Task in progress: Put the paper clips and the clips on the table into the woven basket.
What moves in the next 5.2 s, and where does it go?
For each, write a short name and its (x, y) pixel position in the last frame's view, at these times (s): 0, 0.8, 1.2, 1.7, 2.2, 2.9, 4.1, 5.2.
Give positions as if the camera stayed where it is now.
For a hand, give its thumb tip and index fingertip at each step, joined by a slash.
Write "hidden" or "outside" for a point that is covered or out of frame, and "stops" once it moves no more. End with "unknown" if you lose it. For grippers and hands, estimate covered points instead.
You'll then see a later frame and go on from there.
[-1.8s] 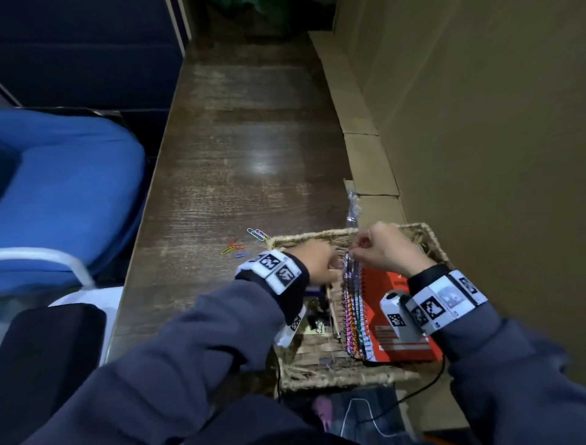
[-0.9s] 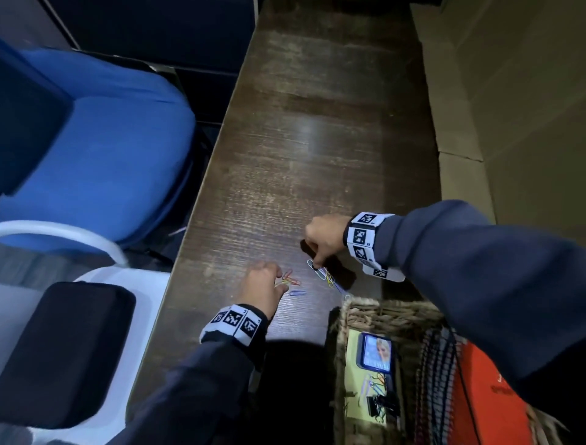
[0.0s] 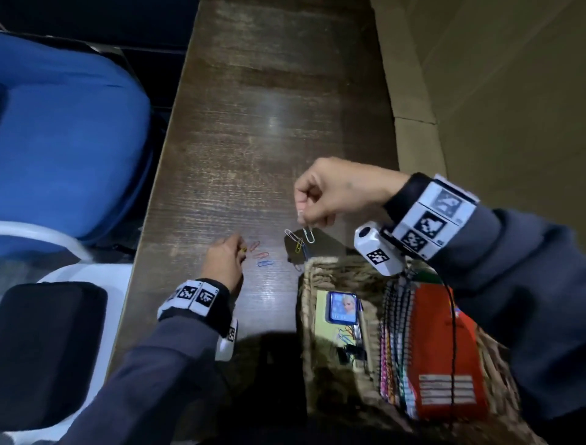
left hand: (240, 252)/(241, 249) (362, 331)/(369, 327) (382, 339)/(378, 320) (303, 251)/(305, 248) (241, 248)/(244, 246) (255, 238)/(253, 244) (353, 328)/(353, 321) (241, 254)/(246, 252)
right hand: (302, 220)/(308, 217) (368, 316)/(363, 319) (392, 292)/(390, 285) (359, 234)/(356, 234) (289, 228)/(292, 221) (287, 238)/(290, 226) (368, 320)/(366, 316) (323, 205)/(313, 209)

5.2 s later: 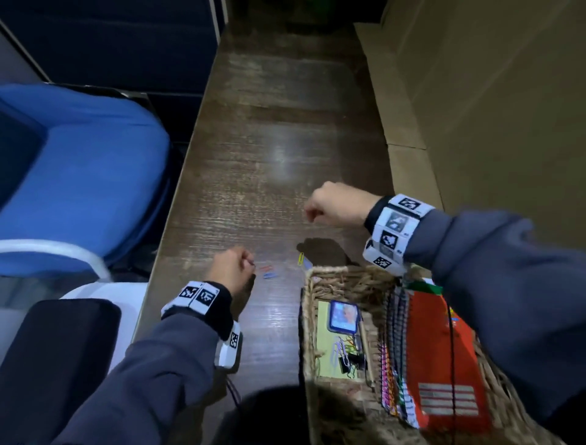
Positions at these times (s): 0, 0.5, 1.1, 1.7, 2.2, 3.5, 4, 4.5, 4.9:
small blue paper clip: (270, 276) (270, 276) (270, 276) (270, 276) (270, 276) (272, 276) (273, 275) (314, 261) hidden
blue paper clip: (308, 264) (308, 264) hidden hidden hidden hidden (305, 225) hidden hidden
left hand: (246, 264)/(251, 263) (266, 262)/(261, 262) (259, 262)/(267, 265) (330, 258)/(333, 252) (357, 350)/(360, 342) (271, 277)/(269, 267) (268, 273)/(266, 273) (316, 263)/(317, 263) (366, 355)/(364, 341)
right hand: (318, 217)/(310, 221) (301, 255)/(300, 252) (291, 215)/(294, 217) (341, 337)/(342, 344) (401, 292)/(398, 288) (308, 257)/(305, 260) (311, 225)/(312, 225) (356, 340)/(355, 344) (391, 314)/(391, 308)

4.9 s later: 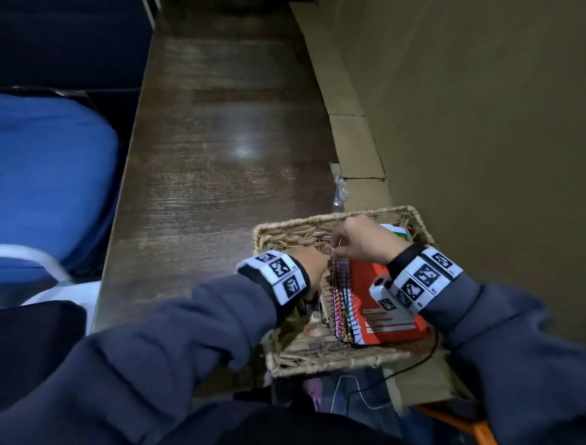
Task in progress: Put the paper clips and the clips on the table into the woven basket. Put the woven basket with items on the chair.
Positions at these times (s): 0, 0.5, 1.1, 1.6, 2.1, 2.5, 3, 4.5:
woven basket: (346, 290) (346, 290) (346, 290) (346, 290) (346, 290) (346, 290) (346, 290) (206, 289)
left hand: (313, 290)/(311, 280) (277, 226)/(278, 225) (263, 240)/(264, 245) (258, 231)/(258, 230) (317, 255)/(317, 262) (314, 292)/(305, 292) (284, 297)/(259, 268) (45, 427)/(57, 394)
right hand: (332, 253)/(333, 249) (332, 238)/(337, 239) (323, 238)/(322, 237) (319, 246)/(320, 245) (369, 244)/(368, 240) (406, 260)/(405, 262) (445, 289)/(454, 275) (291, 293)/(308, 248)

